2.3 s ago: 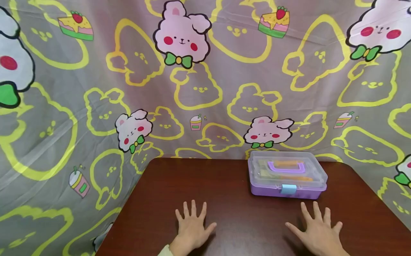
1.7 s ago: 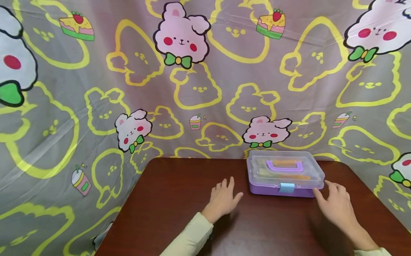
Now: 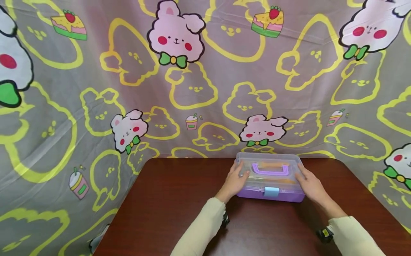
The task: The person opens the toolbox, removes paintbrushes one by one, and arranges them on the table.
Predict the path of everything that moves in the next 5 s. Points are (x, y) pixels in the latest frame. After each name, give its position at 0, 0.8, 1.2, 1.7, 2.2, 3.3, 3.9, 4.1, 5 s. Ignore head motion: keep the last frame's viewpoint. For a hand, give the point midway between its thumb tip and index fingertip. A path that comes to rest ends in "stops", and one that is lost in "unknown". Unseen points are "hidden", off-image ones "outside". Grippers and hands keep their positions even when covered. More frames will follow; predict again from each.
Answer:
purple toolbox with clear lid: (270, 176) (247, 188) (235, 192) (221, 196) (206, 198) (200, 200) stops
right hand: (298, 167) (275, 179) (263, 183) (247, 187) (232, 190) (214, 231) (205, 225) stops

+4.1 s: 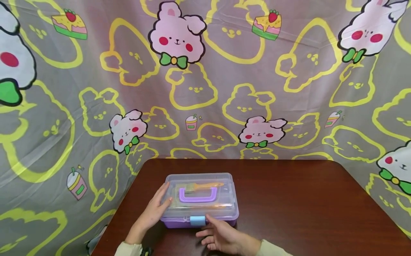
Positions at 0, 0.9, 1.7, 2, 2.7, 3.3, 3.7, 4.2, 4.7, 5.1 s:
left hand: (170, 191) (170, 191) (170, 191) (170, 191) (169, 191) (167, 198) (166, 198) (166, 190) (174, 202) (173, 209)
right hand: (202, 223) (202, 225) (201, 239) (204, 241) (228, 224) (232, 203) (232, 202) (231, 202) (231, 183) (233, 165)

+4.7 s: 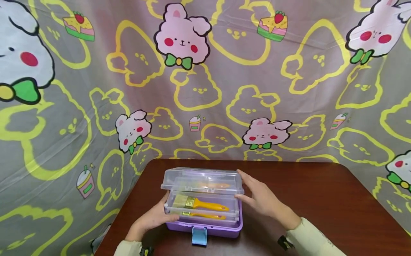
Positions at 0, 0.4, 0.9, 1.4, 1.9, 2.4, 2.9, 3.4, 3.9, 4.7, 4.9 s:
yellow-handled paintbrush: (200, 215) (200, 215) (200, 215) (200, 215) (200, 215) (200, 215) (200, 215) (200, 215) (200, 215) (191, 197) (191, 196)
left hand: (178, 201) (177, 209) (175, 206) stops
right hand: (235, 183) (238, 165) (239, 160) (238, 168) (238, 172) (237, 179) (238, 180) (238, 181) (219, 191) (213, 193) (212, 193)

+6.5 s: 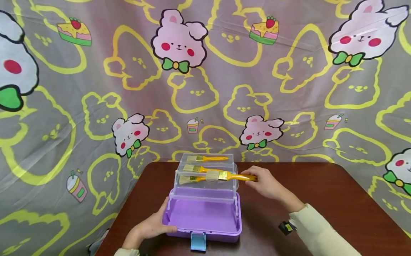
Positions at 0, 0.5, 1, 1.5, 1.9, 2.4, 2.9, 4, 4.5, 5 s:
yellow-handled paintbrush: (231, 176) (260, 169) (273, 181) (274, 189) (272, 195) (267, 198) (263, 199) stops
right hand: (243, 180) (274, 175) (286, 187) (287, 196) (279, 204) (270, 207) (265, 207) (243, 195) (217, 194) (209, 193)

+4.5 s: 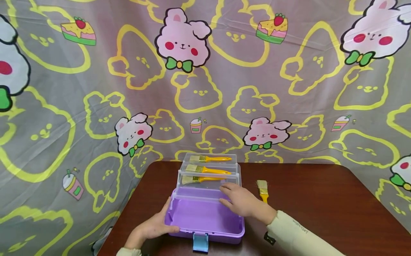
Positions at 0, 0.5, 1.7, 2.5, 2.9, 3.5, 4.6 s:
yellow-handled paintbrush: (203, 179) (203, 179) (204, 182) (204, 183) (204, 182) (203, 183) (223, 182)
right hand: (219, 194) (212, 193) (216, 190) (218, 187) (216, 185) (211, 186) (237, 182)

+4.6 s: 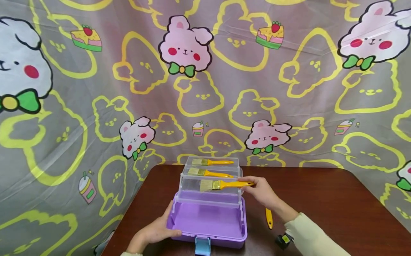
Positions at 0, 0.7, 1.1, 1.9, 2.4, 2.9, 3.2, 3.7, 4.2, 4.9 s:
yellow-handled paintbrush: (225, 184) (265, 180) (285, 183) (307, 195) (300, 199) (293, 204) (289, 205) (288, 205) (288, 209) (288, 209)
right hand: (239, 185) (280, 183) (299, 186) (321, 202) (312, 209) (301, 215) (295, 216) (293, 217) (295, 216) (273, 192)

